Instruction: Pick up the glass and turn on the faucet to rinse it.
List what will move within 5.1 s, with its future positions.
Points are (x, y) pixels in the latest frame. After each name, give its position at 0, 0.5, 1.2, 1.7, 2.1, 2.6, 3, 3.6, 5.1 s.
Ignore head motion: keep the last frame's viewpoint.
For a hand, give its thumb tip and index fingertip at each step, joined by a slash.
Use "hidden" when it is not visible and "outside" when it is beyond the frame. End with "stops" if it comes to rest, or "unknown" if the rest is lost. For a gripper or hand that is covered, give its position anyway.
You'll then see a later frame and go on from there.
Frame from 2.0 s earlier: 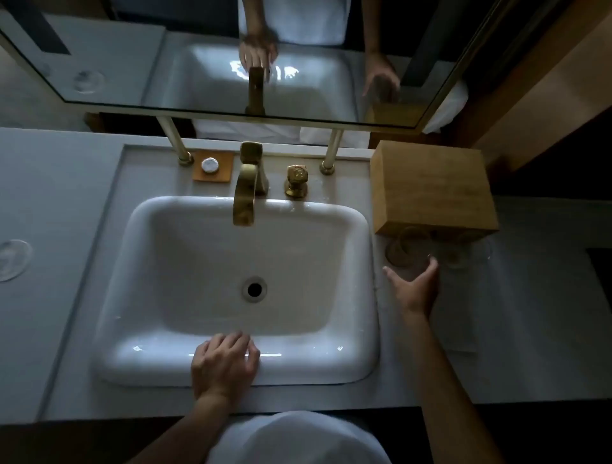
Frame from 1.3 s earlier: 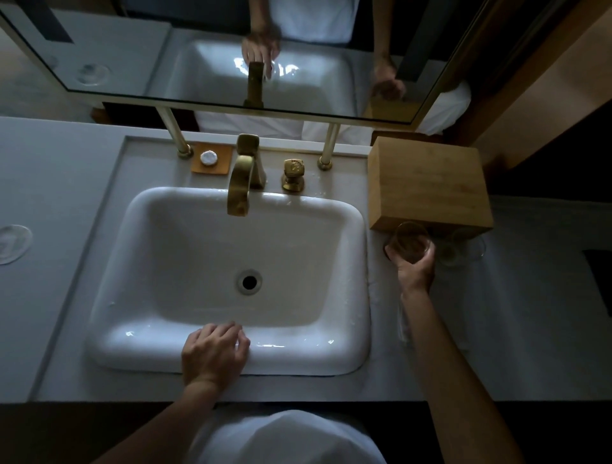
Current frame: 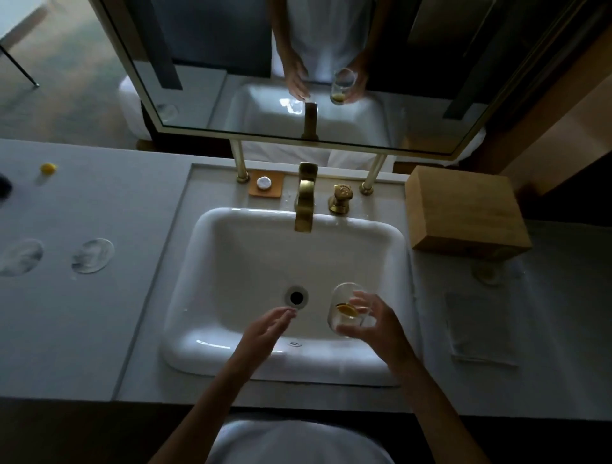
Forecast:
clear drinking glass: (348, 308) (294, 304) (290, 289) (297, 272) (297, 264) (300, 256) (300, 252) stops
left hand: (295, 317)/(298, 316) (286, 322)/(292, 289) (295, 306)/(292, 280) (305, 283)/(296, 264) (306, 273)/(296, 256) (309, 264)/(298, 246) (311, 262)/(301, 241) (306, 261)/(297, 245) (293, 269)/(295, 235)
right hand: (335, 333)/(351, 296) (299, 335)/(291, 294) (313, 304)/(304, 282) (340, 201)/(354, 192) (329, 190)/(343, 190) (333, 193)/(343, 193) (332, 194)/(340, 192) (350, 227)/(346, 217) (299, 266)/(295, 241)

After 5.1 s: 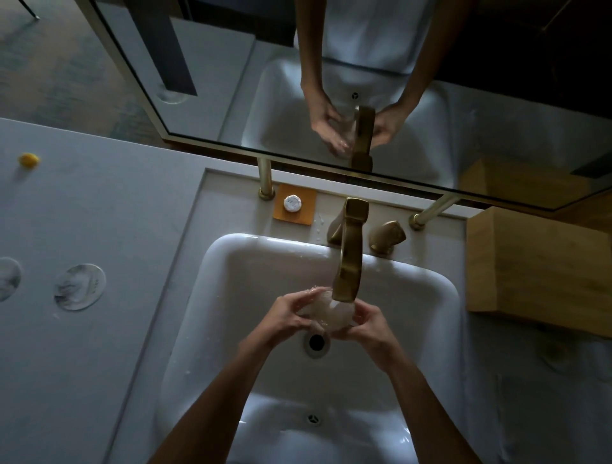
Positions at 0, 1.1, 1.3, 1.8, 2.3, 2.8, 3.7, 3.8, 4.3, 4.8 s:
clear drinking glass: (332, 312) (328, 311) (341, 314) (333, 318) (330, 310) (328, 321) (323, 320) stops
left hand: (323, 335)/(329, 289) (319, 341)/(326, 304) (332, 338)/(334, 296) (325, 341)/(331, 300) (323, 327)/(328, 301) (323, 302)/(334, 307) (332, 300)/(327, 307) (333, 300)/(324, 306) (319, 296)/(321, 307) (327, 295)/(321, 304)
right hand: (331, 335)/(329, 299) (332, 342)/(326, 304) (344, 339)/(336, 301) (337, 342)/(329, 302) (330, 332)/(328, 304) (339, 314)/(328, 309) (339, 301)/(319, 305) (338, 301)/(316, 302) (328, 307)/(321, 306) (335, 295)/(315, 300)

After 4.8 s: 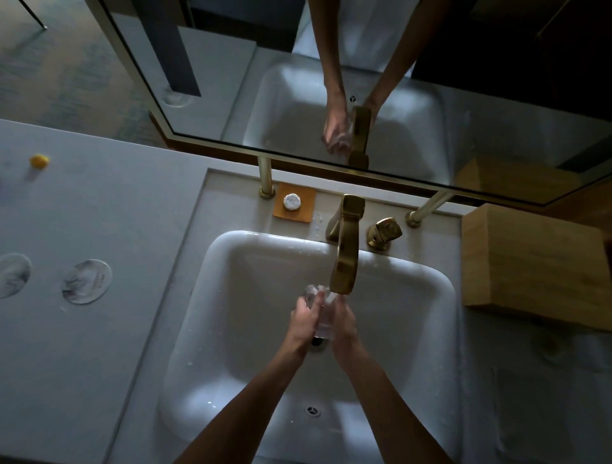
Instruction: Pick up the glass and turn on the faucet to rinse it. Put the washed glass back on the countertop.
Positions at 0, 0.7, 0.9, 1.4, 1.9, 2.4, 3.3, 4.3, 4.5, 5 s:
clear drinking glass: (322, 312) (327, 311) (322, 315) (321, 313) (326, 311) (323, 309) (327, 305) (318, 336) (319, 351) (314, 358)
left hand: (326, 289)/(321, 299) (330, 291)/(330, 304) (322, 304)/(321, 301) (325, 325)/(320, 295) (334, 338)/(329, 293) (334, 336)/(324, 292) (339, 330)/(331, 287) (328, 359)/(323, 313) (322, 366)/(323, 320) (308, 379)/(309, 322)
right hand: (334, 290)/(314, 295) (339, 293)/(320, 300) (336, 293)/(315, 301) (320, 329)/(321, 299) (331, 337)/(329, 297) (375, 295)/(357, 271) (384, 249)/(374, 232) (326, 365)/(333, 321) (322, 369)/(325, 330) (310, 389)/(320, 341)

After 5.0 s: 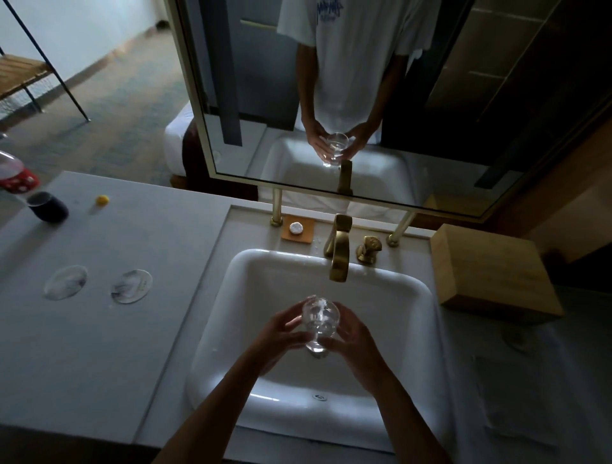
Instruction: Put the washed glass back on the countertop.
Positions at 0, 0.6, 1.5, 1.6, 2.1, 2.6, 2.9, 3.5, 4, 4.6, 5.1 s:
clear drinking glass: (319, 324) (318, 323) (310, 329) (310, 328) (308, 331) (307, 336) (310, 336) (304, 352) (304, 356) (313, 363) (332, 360)
left hand: (316, 341)/(314, 302) (312, 333)/(317, 295) (317, 319)/(314, 307) (318, 318)/(315, 313) (330, 312)/(313, 323) (333, 313)/(313, 326) (333, 308)/(314, 325) (325, 321)/(310, 336) (325, 323)/(310, 340) (330, 325)/(317, 346) (343, 339)/(343, 350)
right hand: (317, 344)/(324, 309) (316, 340)/(324, 308) (321, 326)/(312, 319) (322, 328)/(313, 319) (327, 326)/(310, 324) (329, 323)/(311, 332) (332, 321)/(312, 333) (325, 332)/(315, 342) (326, 334)/(315, 347) (334, 335)/(327, 357) (346, 349)/(336, 348)

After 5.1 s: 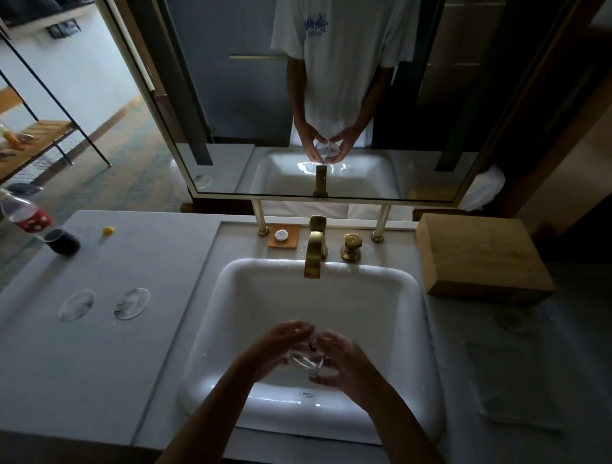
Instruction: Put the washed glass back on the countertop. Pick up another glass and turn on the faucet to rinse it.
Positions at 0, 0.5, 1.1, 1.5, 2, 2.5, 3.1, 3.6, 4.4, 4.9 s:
clear drinking glass: (306, 353) (382, 348) (452, 339) (467, 312) stops
left hand: (313, 331)/(318, 342) (376, 352)/(375, 321) (442, 349)/(445, 315) (468, 322)/(466, 290) (454, 318)/(468, 285) (452, 323)/(461, 289) (442, 314)/(442, 302) (402, 335)/(405, 337) (384, 409)/(372, 418) (387, 406)/(378, 417)
right hand: (314, 340)/(311, 342) (382, 363)/(386, 333) (455, 354)/(456, 326) (467, 336)/(473, 308) (469, 326)/(473, 301) (469, 326)/(473, 302) (472, 326)/(479, 313) (488, 357)/(491, 344) (512, 368)/(520, 357) (511, 334)/(545, 330)

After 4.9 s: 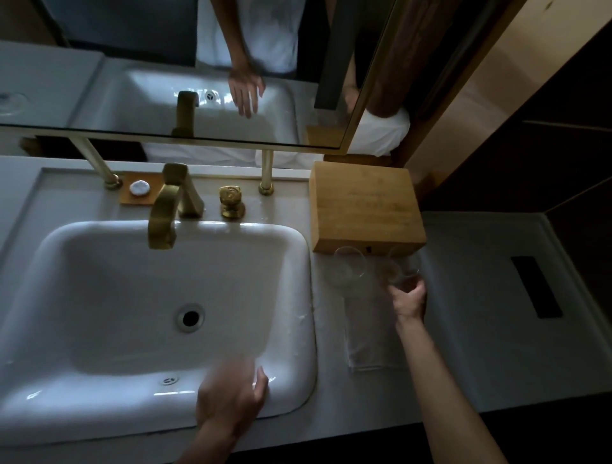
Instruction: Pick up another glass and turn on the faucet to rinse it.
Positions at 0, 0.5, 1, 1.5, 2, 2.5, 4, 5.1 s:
clear drinking glass: (402, 269) (399, 267) (410, 276) (360, 330) (250, 355) (146, 348) (163, 276) (169, 272)
left hand: (257, 377)/(248, 388) (256, 376)/(248, 388) (260, 376)/(248, 390) (251, 363)/(248, 365) (198, 361)/(208, 346) (128, 367)/(144, 325) (170, 284)/(172, 271) (176, 280)/(176, 267)
right hand: (384, 286)/(413, 278) (379, 274)/(407, 263) (392, 285)/(418, 264) (345, 348)/(366, 309) (228, 393)/(255, 333) (129, 386)/(141, 334) (210, 192)/(225, 190) (220, 201)/(224, 188)

